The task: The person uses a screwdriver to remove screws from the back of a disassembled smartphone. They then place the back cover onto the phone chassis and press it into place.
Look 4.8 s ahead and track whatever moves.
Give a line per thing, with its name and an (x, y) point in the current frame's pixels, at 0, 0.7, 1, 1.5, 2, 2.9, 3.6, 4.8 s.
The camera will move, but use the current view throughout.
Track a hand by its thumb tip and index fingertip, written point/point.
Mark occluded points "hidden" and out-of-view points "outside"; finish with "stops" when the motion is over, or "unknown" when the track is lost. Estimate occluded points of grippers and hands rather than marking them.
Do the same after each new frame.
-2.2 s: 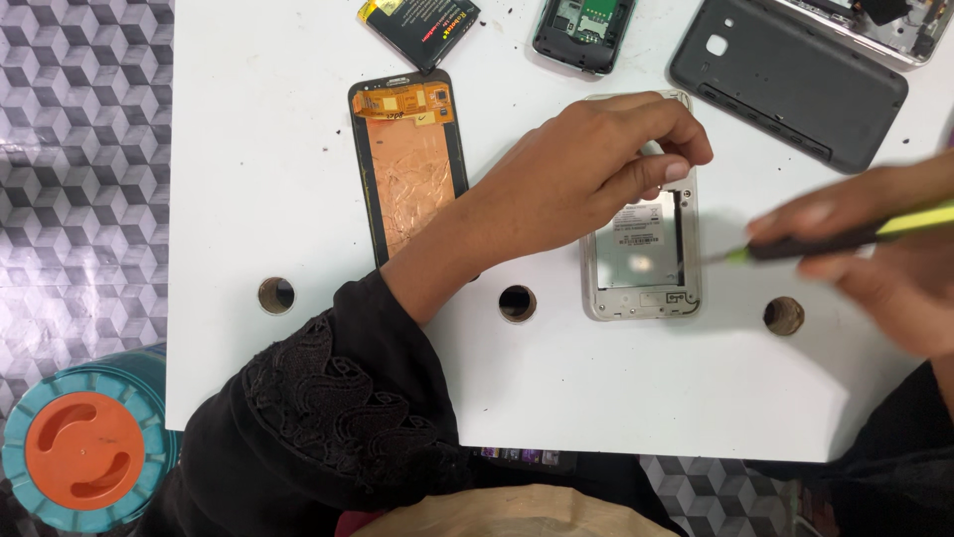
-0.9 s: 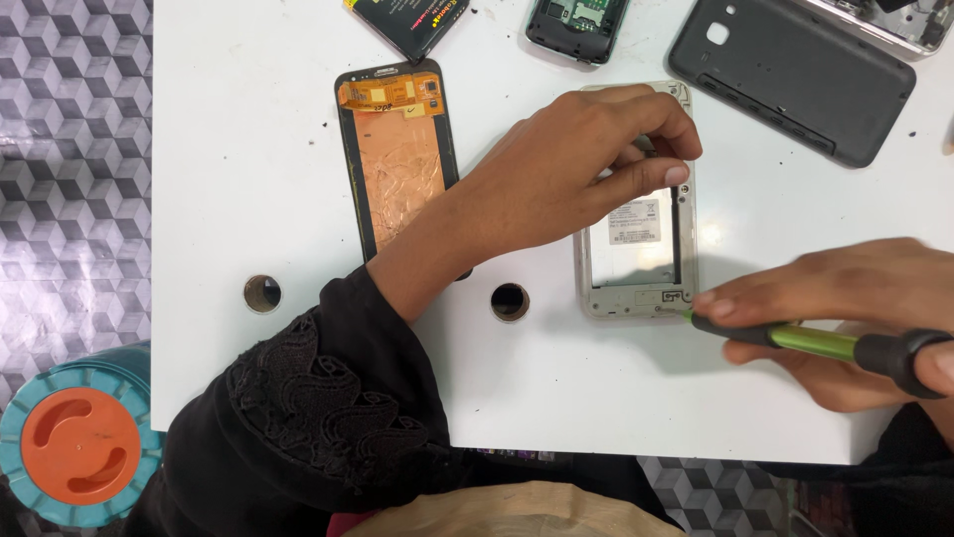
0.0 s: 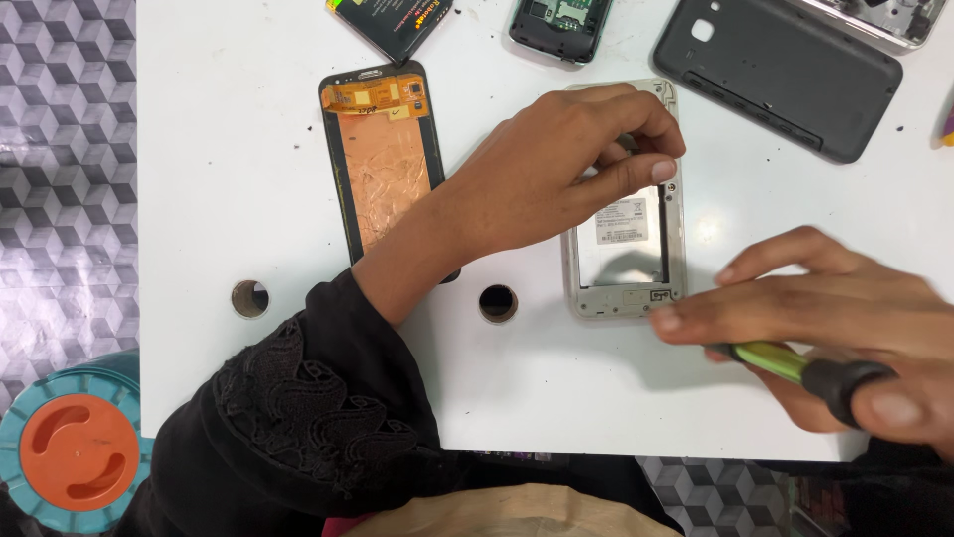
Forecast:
green and black screwdriver: (775, 361) (773, 364) (763, 353) (766, 355) (756, 341) (757, 364) (945, 33) (924, 53)
right hand: (719, 388)/(716, 320) (761, 355)/(706, 324) (713, 367)/(683, 329) (727, 371)/(718, 318) (699, 367)/(672, 333) (753, 402)/(682, 334) (904, 110)/(941, 63) (880, 104)/(909, 70)

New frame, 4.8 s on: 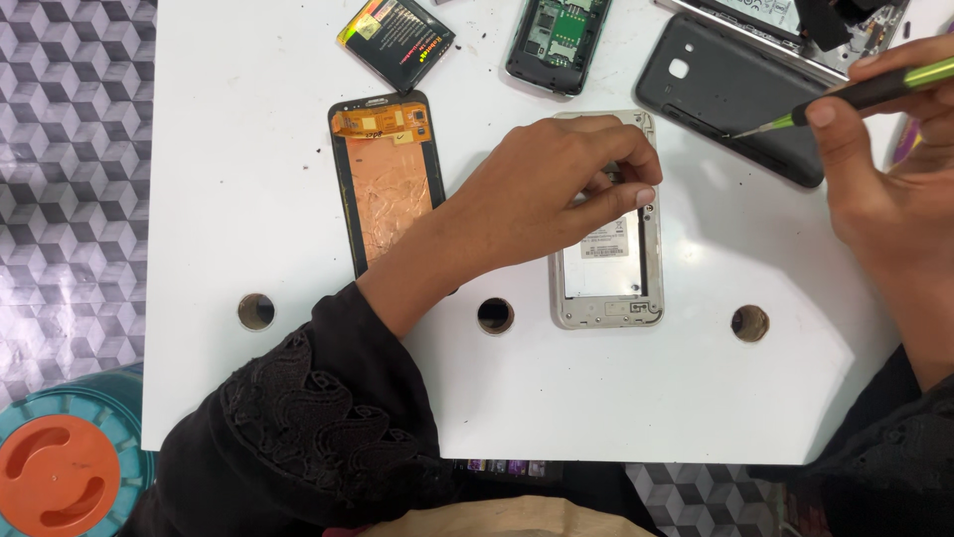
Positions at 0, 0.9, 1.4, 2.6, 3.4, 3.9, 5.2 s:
green and black screwdriver: (872, 92) (863, 90) (865, 90) (843, 126) (832, 169) (843, 173) (837, 211)
left hand: (651, 195)/(641, 182) (653, 195)/(640, 185) (652, 196)/(640, 184) (661, 208)/(658, 183) (646, 214)/(660, 199) (657, 216)/(672, 190) (649, 224)/(703, 114)
right hand: (837, 136)/(860, 107) (834, 135)/(854, 104) (833, 133)/(853, 105) (811, 146)/(842, 123) (766, 180)/(812, 143) (785, 181)/(837, 141) (778, 214)/(820, 184)

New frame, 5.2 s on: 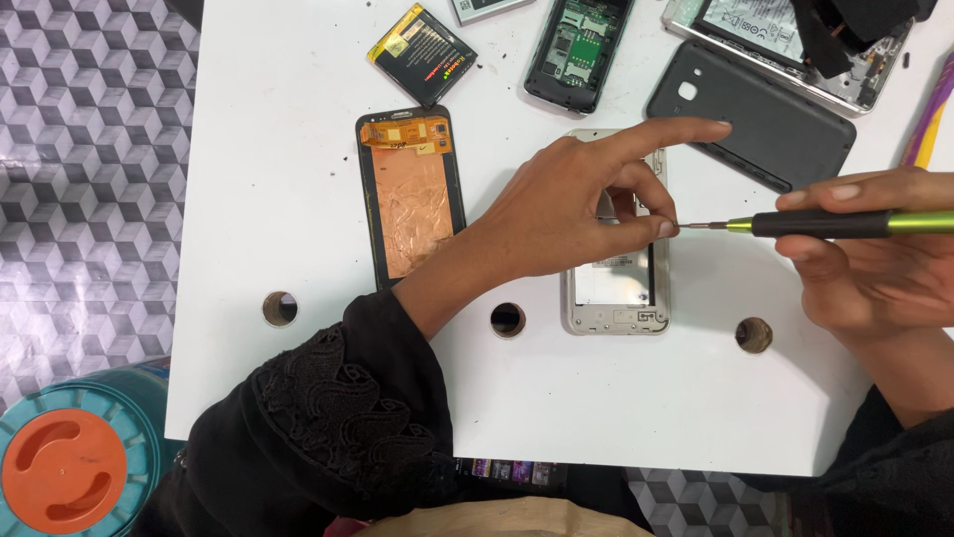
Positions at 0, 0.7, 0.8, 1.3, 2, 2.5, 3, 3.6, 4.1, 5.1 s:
green and black screwdriver: (842, 224) (837, 224) (841, 224) (840, 224) (831, 225) (827, 283) (803, 326) (780, 329) (770, 333) (759, 323)
left hand: (662, 231)/(716, 129) (656, 230)/(721, 131) (657, 231)/(724, 133) (657, 236)/(725, 134) (654, 238)/(734, 142) (624, 210)/(700, 134) (624, 206)/(687, 138) stops
right hand: (785, 225)/(826, 198) (781, 230)/(819, 198) (785, 226)/(823, 195) (784, 231)/(822, 197) (773, 229)/(808, 200) (777, 294)/(790, 276) (726, 336)/(739, 309) (722, 341)/(739, 309) (729, 350)/(729, 326) (720, 352)/(733, 298)

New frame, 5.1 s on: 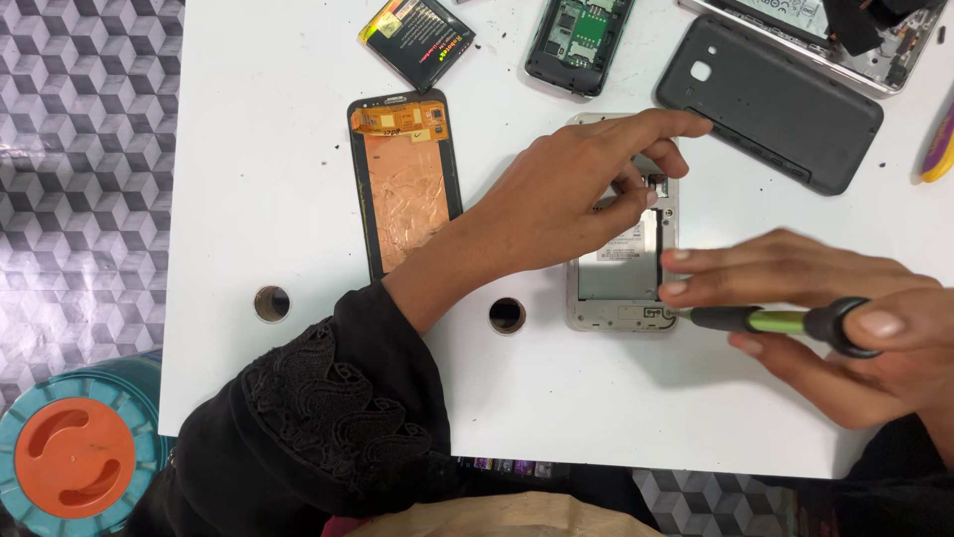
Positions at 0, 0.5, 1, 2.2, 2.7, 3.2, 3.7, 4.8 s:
green and black screwdriver: (775, 321) (780, 332) (784, 327) (781, 318) (759, 355) (783, 315) (789, 291) (793, 154)
left hand: (640, 195)/(703, 123) (641, 196)/(703, 125) (639, 198)/(698, 127) (642, 197)/(700, 123) (642, 197)/(699, 123) (641, 196)/(701, 123) (633, 173)/(686, 84) (580, 118)/(595, 66)
right hand: (732, 351)/(747, 295) (723, 350)/(757, 331) (710, 356)/(765, 294) (728, 358)/(757, 325) (705, 356)/(783, 348) (713, 346)/(833, 249) (706, 309)/(821, 229) (770, 177)/(778, 122)

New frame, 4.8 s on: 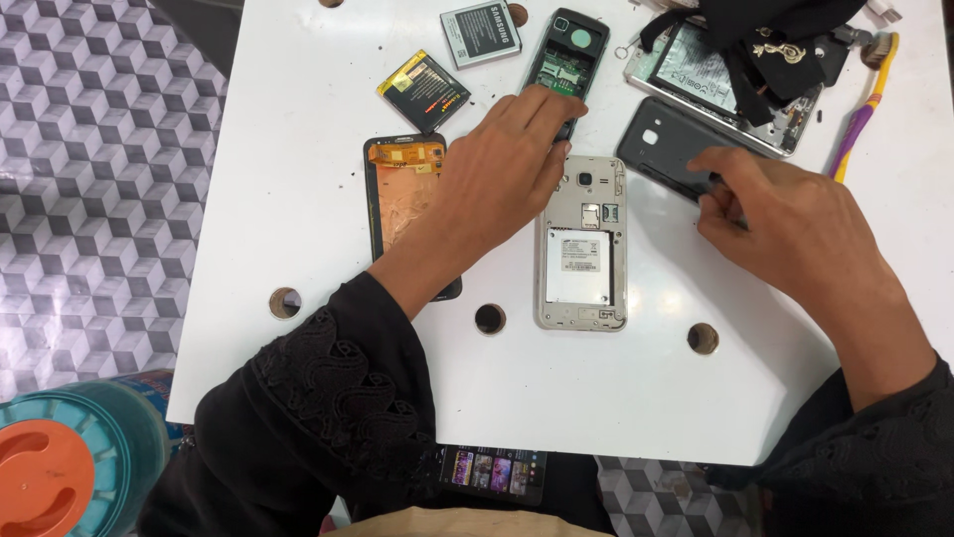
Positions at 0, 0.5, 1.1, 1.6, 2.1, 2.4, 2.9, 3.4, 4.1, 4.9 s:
green and black screwdriver: (718, 185) (748, 181) (666, 227) (664, 234) (670, 220) (679, 219) (675, 203) (675, 285) hidden hidden
silver-white phone chassis: (581, 243) (581, 243) (581, 243) (581, 243) hidden hidden hidden hidden hidden (598, 267)
black phone back cover: (689, 154) (754, 153) (594, 244) (593, 242) (593, 239) (595, 244) (593, 245) (592, 244) (598, 253) (600, 264)
left hand: (564, 146)/(575, 108) (556, 143)/(547, 135) (579, 158)/(560, 144) (587, 185)/(562, 153) (587, 182)/(563, 150) (596, 204)/(567, 153) (584, 265)/(590, 142) (586, 276)/(601, 143) (587, 274)/(601, 156) (593, 269)/(601, 172)
right hand: (704, 203)/(706, 160) (737, 161)/(745, 131) (629, 233)/(629, 203) (620, 244)/(624, 200) (614, 250)/(635, 201) (618, 294)/(641, 180) (611, 261)/(633, 158) (613, 333)/(594, 293) (603, 353)/(589, 298) (579, 351)/(571, 299)

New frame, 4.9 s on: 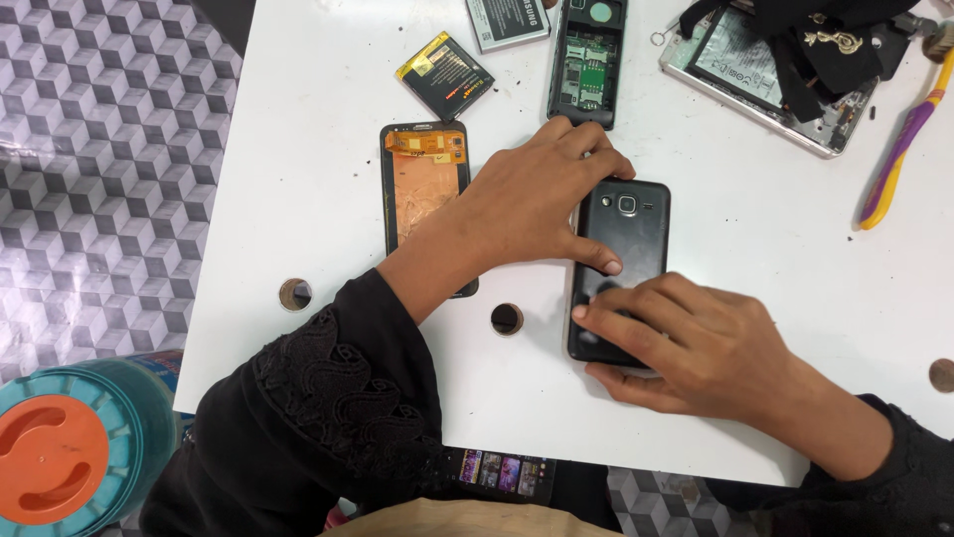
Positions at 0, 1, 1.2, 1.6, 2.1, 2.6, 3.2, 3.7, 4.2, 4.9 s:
green and black screwdriver: hidden (696, 387) (707, 388) (693, 389) (702, 242) (816, 201) (699, 226) (700, 230) (715, 253) (721, 265)
silver-white phone chassis: (616, 274) (635, 273) (636, 260) (624, 258) (626, 268) (641, 250) (644, 232) (638, 238) (651, 233) (655, 235)
black phone back cover: (619, 273) (646, 268) (652, 254) (659, 244) (667, 142) (732, 153) (731, 161) stops
copper-backed phone display panel: (428, 210) (428, 210) (428, 210) (428, 210) (428, 210) (428, 210) (428, 210) (465, 230) (562, 226) (597, 263)
left hand: (611, 277)/(621, 175) (623, 193)/(629, 158) (625, 187)/(639, 129) (611, 273)/(646, 131) (595, 262)/(635, 124) (609, 251)/(675, 101) (359, 172)/(368, 115) (461, 164)/(467, 149) (593, 154)/(598, 138) (590, 195)/(599, 172)
right hand: (595, 362)/(589, 310) (620, 357)/(618, 383) (653, 339)/(652, 368) (640, 348)/(645, 347) (689, 242)/(688, 195) (757, 189)/(782, 152) (661, 230)/(671, 174) (661, 231)/(658, 175) (681, 222)/(675, 164) (686, 219)/(684, 163)

